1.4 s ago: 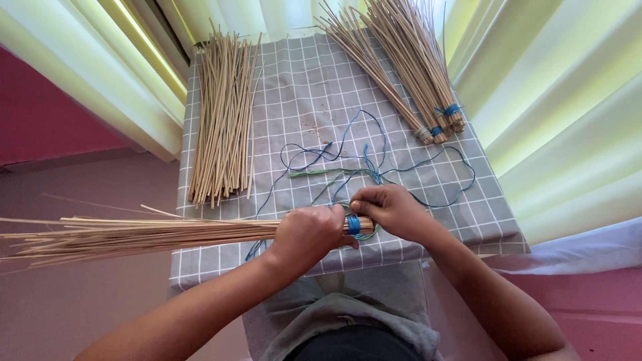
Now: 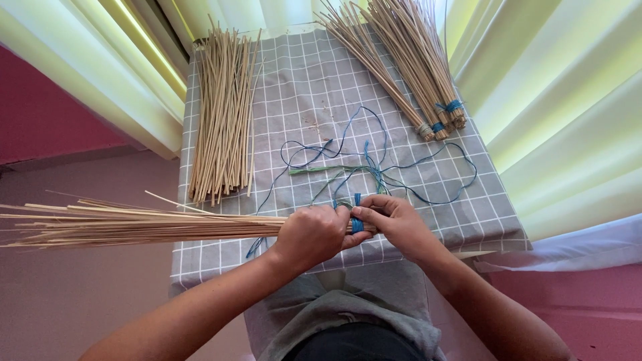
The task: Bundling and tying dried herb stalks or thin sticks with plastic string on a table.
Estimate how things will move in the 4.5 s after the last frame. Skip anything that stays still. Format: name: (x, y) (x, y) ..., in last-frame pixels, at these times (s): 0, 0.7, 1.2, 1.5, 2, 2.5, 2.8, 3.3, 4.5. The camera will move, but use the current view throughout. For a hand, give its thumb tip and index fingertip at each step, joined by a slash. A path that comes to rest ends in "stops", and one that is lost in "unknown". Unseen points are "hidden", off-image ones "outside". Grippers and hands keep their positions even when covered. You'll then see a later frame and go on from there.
bundle of thin dried sticks: (196, 227) (196, 211) (200, 214) (202, 213) (197, 216) (202, 238) (216, 227) (222, 221) (226, 233)
blue plastic string: (356, 221) (355, 220) (349, 218) (352, 215) (352, 216) (351, 217) (352, 207) (353, 203) (350, 201)
left hand: (365, 235)/(336, 222) (358, 220)/(331, 217) (335, 198)/(331, 207) (347, 197)/(339, 199) (321, 186)/(322, 186) (345, 216)/(350, 210) (344, 195)/(339, 194) (343, 203)/(344, 192) (346, 195)/(342, 196)
right hand: (357, 211)/(352, 216) (355, 208)/(353, 210) (352, 211)/(351, 216) (354, 209)/(353, 214) (356, 207)/(354, 214) (354, 213)/(354, 217) (358, 210)/(352, 212) (356, 205)/(352, 205) (356, 202)/(353, 196)

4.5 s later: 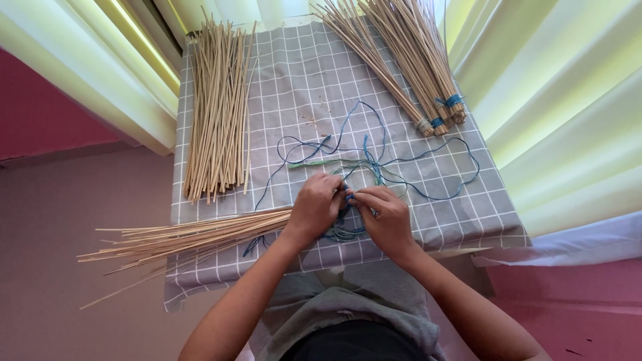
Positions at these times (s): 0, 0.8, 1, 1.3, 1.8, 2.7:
left hand: (345, 192)/(340, 193) (344, 194)/(342, 195) (346, 196)/(342, 196) (347, 196)/(343, 198) (356, 207)/(348, 203) (347, 203)/(338, 200)

